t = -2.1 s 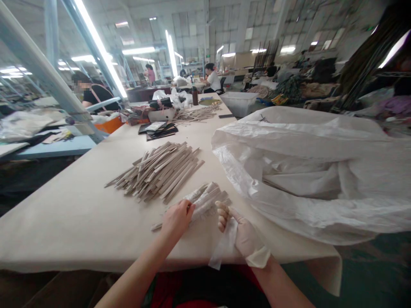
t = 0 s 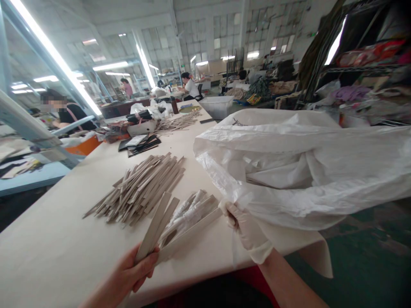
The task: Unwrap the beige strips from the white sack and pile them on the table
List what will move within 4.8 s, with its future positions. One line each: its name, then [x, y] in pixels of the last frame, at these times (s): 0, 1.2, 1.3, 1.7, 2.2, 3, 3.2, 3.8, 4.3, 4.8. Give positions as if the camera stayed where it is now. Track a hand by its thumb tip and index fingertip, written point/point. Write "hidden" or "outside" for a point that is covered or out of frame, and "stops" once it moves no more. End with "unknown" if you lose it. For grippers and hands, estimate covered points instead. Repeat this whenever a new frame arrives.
small bunch of beige strips: [153, 235] [173, 219] [176, 213] [179, 215] [198, 238] [192, 235] [190, 240] [193, 246] [193, 244] [181, 247]
clear plastic sleeve: [231, 229] [223, 244] [221, 237] [221, 232] [216, 233] [213, 232] [227, 222] [235, 212] [231, 214] [215, 226]
left hand: [160, 252]/[158, 253] [177, 232]/[174, 240] [175, 221]/[173, 229] [167, 220]/[165, 228] [211, 245]/[204, 241] [207, 235]/[202, 241] [197, 241]/[199, 245] [193, 260]/[186, 278] [195, 252]/[194, 271] [188, 254]/[185, 262]
right hand: [227, 203]/[228, 212] [210, 218]/[209, 227] [218, 213]/[213, 212] [222, 206]/[216, 203] [217, 238]/[208, 239] [213, 231]/[211, 240] [227, 214]/[228, 226] [225, 212]/[226, 221] [209, 238]/[210, 244] [203, 239]/[196, 246]

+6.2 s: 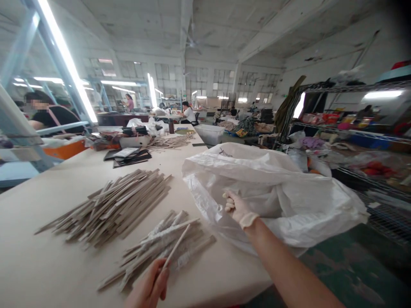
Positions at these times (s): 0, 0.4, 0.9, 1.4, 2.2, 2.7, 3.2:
small bunch of beige strips: hidden [194, 247] [183, 259] [185, 259] [179, 260] hidden hidden
bundle of plastic-wrapped beige strips: [156, 249] [156, 249] [156, 249] [156, 249] [156, 249] [168, 261] [151, 275]
clear plastic sleeve: hidden [222, 205] [209, 223] [191, 252] [182, 255] hidden hidden
right hand: [226, 190]/[227, 196] [215, 211]/[220, 224] [197, 241]/[201, 254] [191, 249]/[178, 245] unknown

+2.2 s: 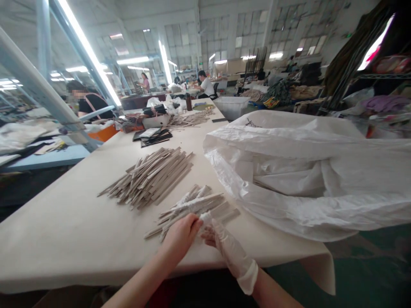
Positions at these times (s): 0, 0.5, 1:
bundle of plastic-wrapped beige strips: [187, 210] [195, 225] [185, 231]
left hand: [201, 220]/[200, 227] [208, 230]/[203, 202] [187, 241]/[188, 215]

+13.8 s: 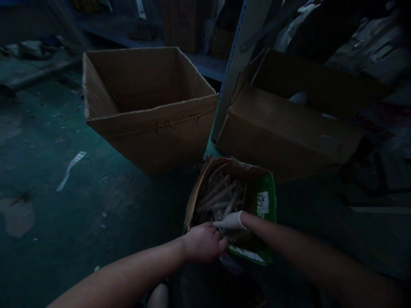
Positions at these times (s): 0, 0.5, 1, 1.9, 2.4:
bundle of plastic-wrapped beige strips: [222, 229] [225, 230] [221, 230] [231, 238] [229, 226]
left hand: [221, 252]/[222, 245] [224, 251]/[222, 243] [222, 251]/[220, 243] [224, 244]/[217, 245] [230, 223]/[223, 226]

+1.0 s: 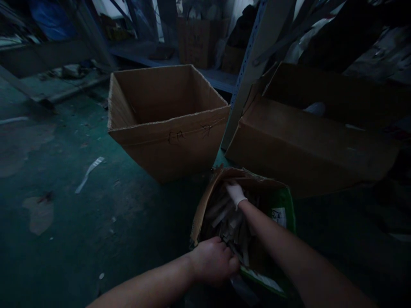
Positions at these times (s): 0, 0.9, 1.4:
bundle of plastic-wrapped beige strips: [231, 248] [243, 258] [241, 244]
left hand: [232, 274]/[231, 264] [235, 265]/[227, 265] [242, 241]/[234, 243]
right hand: [222, 183]/[220, 180] [223, 240]/[220, 236] [250, 244]/[246, 246]

